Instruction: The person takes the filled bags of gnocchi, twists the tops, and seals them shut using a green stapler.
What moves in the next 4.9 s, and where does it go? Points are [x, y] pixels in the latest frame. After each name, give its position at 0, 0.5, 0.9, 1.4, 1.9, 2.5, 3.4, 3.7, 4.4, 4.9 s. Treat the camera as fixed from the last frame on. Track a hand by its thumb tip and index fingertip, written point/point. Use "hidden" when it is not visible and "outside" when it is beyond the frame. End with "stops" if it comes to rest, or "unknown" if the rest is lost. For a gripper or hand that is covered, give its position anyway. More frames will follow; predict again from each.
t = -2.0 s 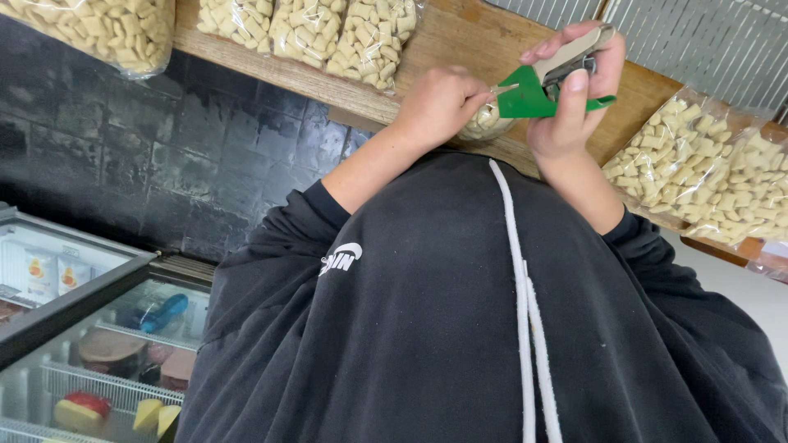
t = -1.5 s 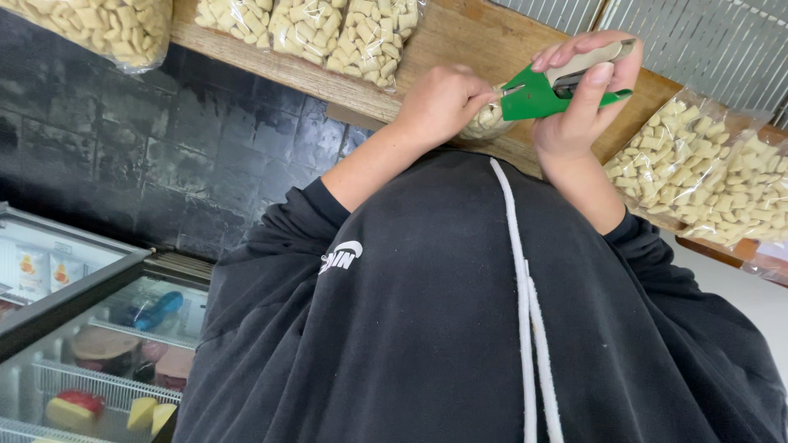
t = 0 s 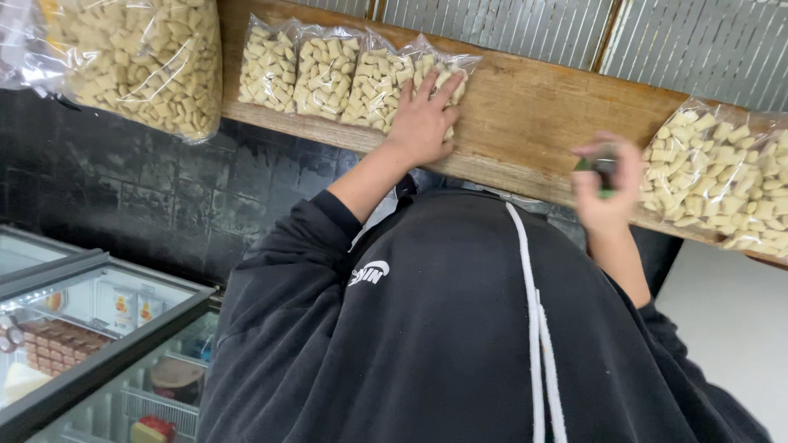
green plier stapler: [600, 169] [534, 136] [532, 143] stops
small clear bag of gnocchi: [441, 89] [426, 96] [434, 93] [423, 93] [413, 97] stops
small clear bag of gnocchi: [674, 160] [674, 160] [674, 160] [674, 160] [687, 166] [683, 170] [660, 166] [648, 170] [657, 180] [640, 182]
left hand: [454, 145]/[454, 119] [370, 97]/[337, 57] [335, 105]/[294, 70] [382, 118]/[378, 92] [753, 120]/[696, 107] [708, 122]/[696, 132] [659, 150]/[662, 150] [647, 185]/[655, 150] [663, 175]/[668, 171] [638, 151]/[648, 146]
right hand: [583, 171]/[590, 152] [493, 195]/[489, 134] [422, 149]/[443, 91] [434, 162]/[448, 114] [659, 248]/[660, 230] [723, 253]/[720, 234] [680, 168]/[679, 162] [679, 165]/[673, 163] [687, 173]/[676, 165] [685, 152]/[671, 143]

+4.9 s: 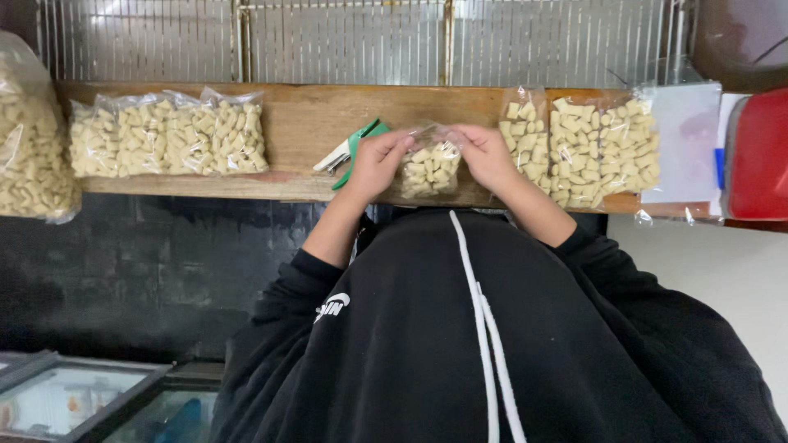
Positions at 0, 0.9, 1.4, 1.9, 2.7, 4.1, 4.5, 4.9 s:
small clear bag of gnocchi: [430, 165] [436, 154] [432, 154] [433, 155] [432, 157] [414, 174] [381, 189] [373, 189]
left hand: [411, 139]/[418, 133] [399, 134]/[411, 132] [412, 140]/[409, 135] [413, 144]/[412, 113] [400, 151]/[401, 155] [388, 182]/[388, 180] [344, 200]/[349, 200] [336, 197]/[341, 198]
right hand: [448, 131]/[437, 126] [467, 120]/[458, 117] [456, 135]/[462, 124] [454, 133]/[447, 124] [463, 134]/[451, 138] [427, 159]/[429, 158] [382, 132]/[374, 137] [362, 176]/[342, 147]

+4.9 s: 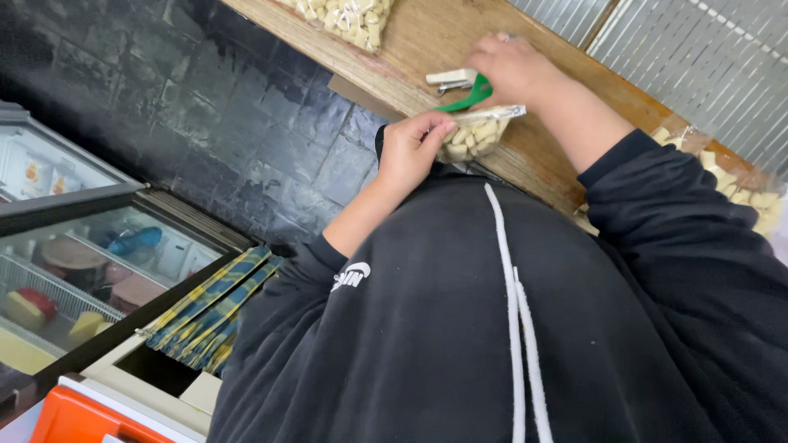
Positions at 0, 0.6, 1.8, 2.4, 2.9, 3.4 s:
green plier stapler: [474, 85] [680, 98] [546, 77] [559, 80] [620, 144] [558, 132]
small clear bag of gnocchi: [474, 134] [503, 117] [518, 129] [515, 131] [430, 52] [424, 20]
left hand: [450, 124]/[452, 128] [488, 94]/[490, 95] [514, 107]/[515, 111] [511, 109]/[509, 117] outside [451, 84]/[454, 68]
right hand: [470, 114]/[466, 69] [776, 133]/[778, 35] [611, 86]/[605, 70] [631, 94]/[616, 42] [681, 157]/[684, 120] [517, 133]/[545, 114]

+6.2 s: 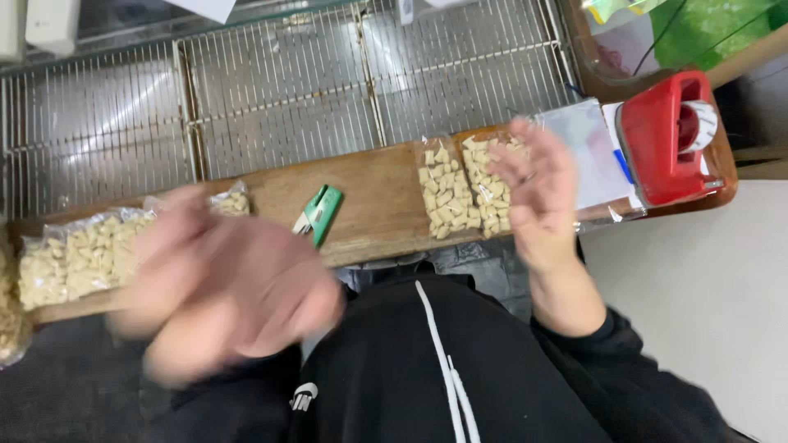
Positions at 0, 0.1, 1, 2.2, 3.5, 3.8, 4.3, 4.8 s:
small clear bag of gnocchi: [446, 190] [446, 190] [439, 197] [385, 194] [385, 202] stops
left hand: [190, 235]/[181, 222] [349, 151]/[406, 115] [430, 164]/[420, 161] [380, 184]/[380, 185] [377, 196]/[369, 177] [362, 186]/[359, 183] [351, 185]/[355, 173] [349, 190]/[356, 184]
right hand: [513, 204]/[537, 132] [498, 229]/[513, 183] [492, 255]/[492, 235] [408, 193]/[396, 167] [393, 181]/[387, 169] [404, 173]/[398, 171] [410, 170]/[401, 164] [411, 169]/[403, 172]

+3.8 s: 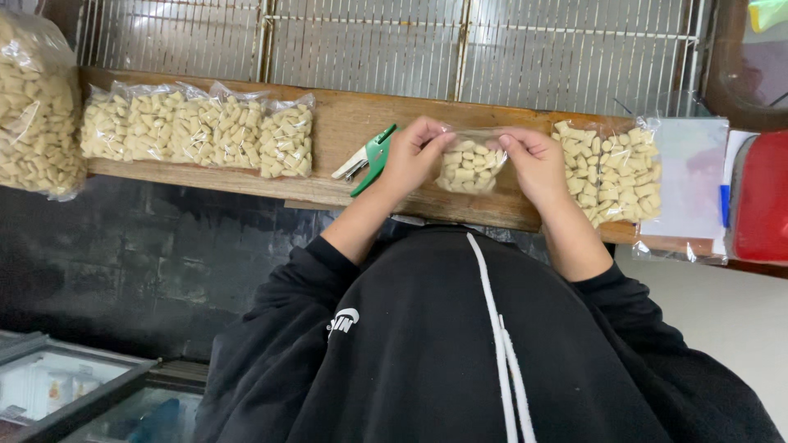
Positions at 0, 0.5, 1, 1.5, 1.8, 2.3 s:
left hand: [451, 136]/[449, 132] [439, 131]/[448, 119] [435, 136]/[445, 132] [451, 140]/[443, 135] stops
right hand: [501, 136]/[495, 132] [508, 135]/[500, 125] [510, 135]/[501, 135] [496, 144]/[515, 112] [492, 145]/[490, 127] [496, 142]/[487, 137]

